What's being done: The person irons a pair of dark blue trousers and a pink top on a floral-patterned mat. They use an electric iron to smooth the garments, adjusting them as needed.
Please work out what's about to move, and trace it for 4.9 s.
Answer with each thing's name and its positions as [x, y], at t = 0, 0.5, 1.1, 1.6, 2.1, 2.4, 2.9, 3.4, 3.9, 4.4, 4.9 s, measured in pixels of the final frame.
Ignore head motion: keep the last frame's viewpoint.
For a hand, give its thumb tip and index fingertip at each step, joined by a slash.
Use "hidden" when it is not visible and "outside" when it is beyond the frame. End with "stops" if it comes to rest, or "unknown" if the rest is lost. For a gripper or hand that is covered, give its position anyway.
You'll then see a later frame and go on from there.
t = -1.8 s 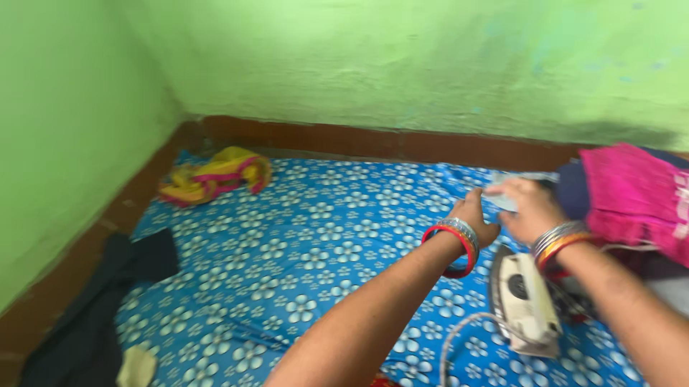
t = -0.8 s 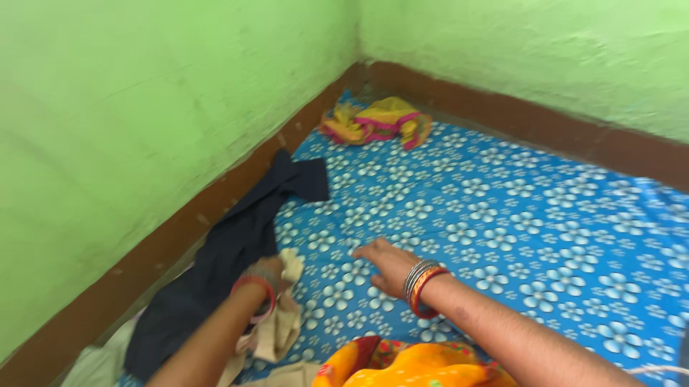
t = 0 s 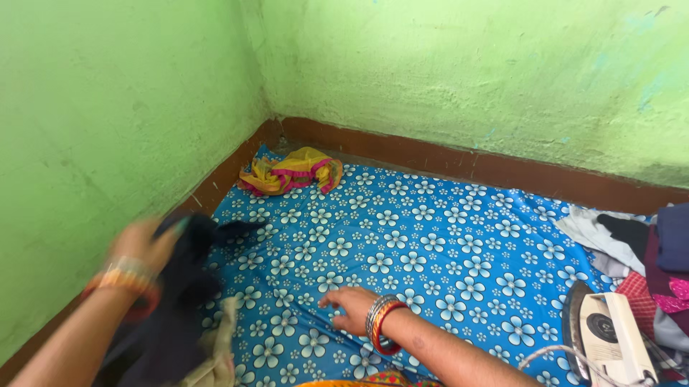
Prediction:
dark blue trousers: [172, 296] [435, 232] [496, 260] [507, 249] [463, 259] [454, 256] [447, 256] [447, 263] [459, 270] [440, 264] [449, 282]
left hand: [177, 229]/[166, 228] [438, 125]/[421, 120] [465, 315]/[485, 264] [478, 193]/[467, 182] [448, 195]/[450, 177] [425, 189]/[423, 172] [432, 186]/[433, 170] [425, 183]/[427, 178] [484, 223]/[438, 201] [443, 219]/[442, 174] [464, 247]/[484, 187]
right hand: [333, 324]/[322, 306] [461, 226]/[463, 213] [552, 223]/[531, 237] [554, 202]/[554, 193] [507, 275]/[513, 257] [483, 282]/[481, 258] [489, 314]/[472, 272] [492, 256]/[487, 236] [483, 243]/[476, 218] [480, 260]/[484, 239] [480, 260]/[492, 238]

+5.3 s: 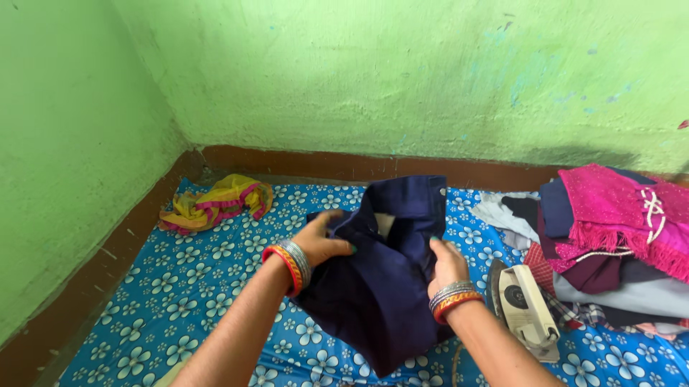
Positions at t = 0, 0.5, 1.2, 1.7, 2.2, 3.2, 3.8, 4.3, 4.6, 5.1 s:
dark blue trousers: [382, 274] [372, 264] [352, 281] [356, 278] [368, 242] [383, 250] [383, 250] [382, 261] [374, 270] [363, 275]
left hand: [352, 248]/[346, 214] [350, 216]/[336, 200] [339, 202]/[350, 211] [342, 230]/[344, 210] [344, 173]/[311, 170] [263, 235]/[239, 217] [274, 366]/[268, 341] [298, 328]/[299, 330] [279, 334]/[282, 339] [287, 362]/[279, 373]
right hand: [431, 237]/[426, 233] [403, 243]/[406, 225] [375, 267]/[354, 237] [396, 235]/[390, 225] [355, 370]/[337, 344] [377, 338]/[381, 304] [392, 360]/[381, 314] [378, 308]/[384, 318] [364, 334]/[367, 348] [329, 321]/[328, 330]

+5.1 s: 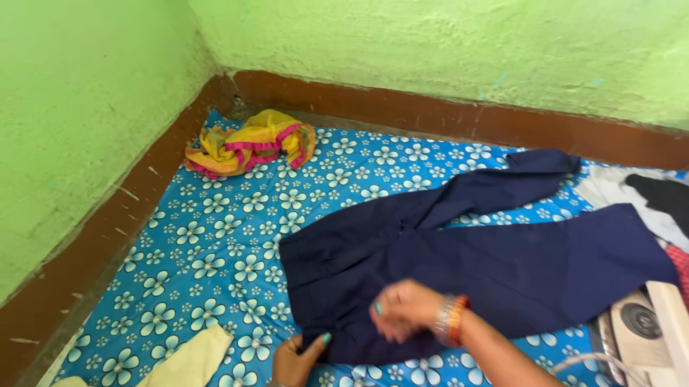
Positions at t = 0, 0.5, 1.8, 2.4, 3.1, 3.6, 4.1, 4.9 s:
dark blue trousers: [436, 263] [428, 260] [375, 265] [373, 264] [359, 265] [353, 267] [364, 245] [371, 254]
left hand: [324, 339]/[314, 348] [331, 348]/[311, 361] [211, 297]/[195, 296] [330, 344]/[320, 300] [330, 338]/[311, 307] [332, 339]/[311, 305] [330, 342]/[315, 301] [324, 335]/[311, 299]
right hand: [382, 309]/[381, 319] [330, 233]/[323, 213] [431, 322]/[432, 290] [626, 249]/[638, 238] [385, 280]/[384, 251] [359, 234]/[362, 233] [352, 298]/[343, 282] [553, 269]/[547, 276]

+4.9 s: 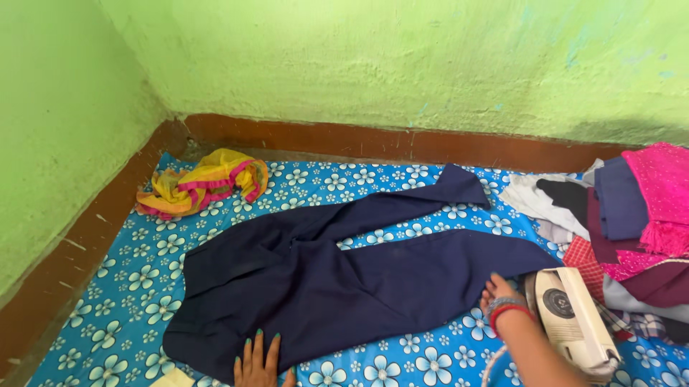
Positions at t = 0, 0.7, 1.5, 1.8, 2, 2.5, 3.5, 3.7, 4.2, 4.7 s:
dark blue trousers: [328, 279] [336, 281] [360, 275] [359, 280] [350, 288] stops
cream electric iron: [567, 317] [567, 317] [567, 317] [567, 317] [567, 317] [567, 317] [567, 324] [566, 322] [498, 330] [315, 331]
left hand: [291, 369]/[275, 333] [203, 342]/[171, 332] [244, 327]/[245, 345] [234, 346]/[225, 355] [214, 363]/[205, 359] [271, 352]/[264, 336] [294, 370]/[265, 332] [295, 369]/[264, 331] [280, 356]/[261, 333] [262, 364]/[249, 331]
right hand: [496, 272]/[492, 279] [441, 301]/[439, 278] [460, 303]/[453, 298] [460, 317]/[450, 311] [449, 302]/[441, 304] [425, 251]/[426, 245] [564, 293]/[577, 272] [567, 311]/[571, 307] [534, 338]/[506, 314] [320, 331]/[318, 311]

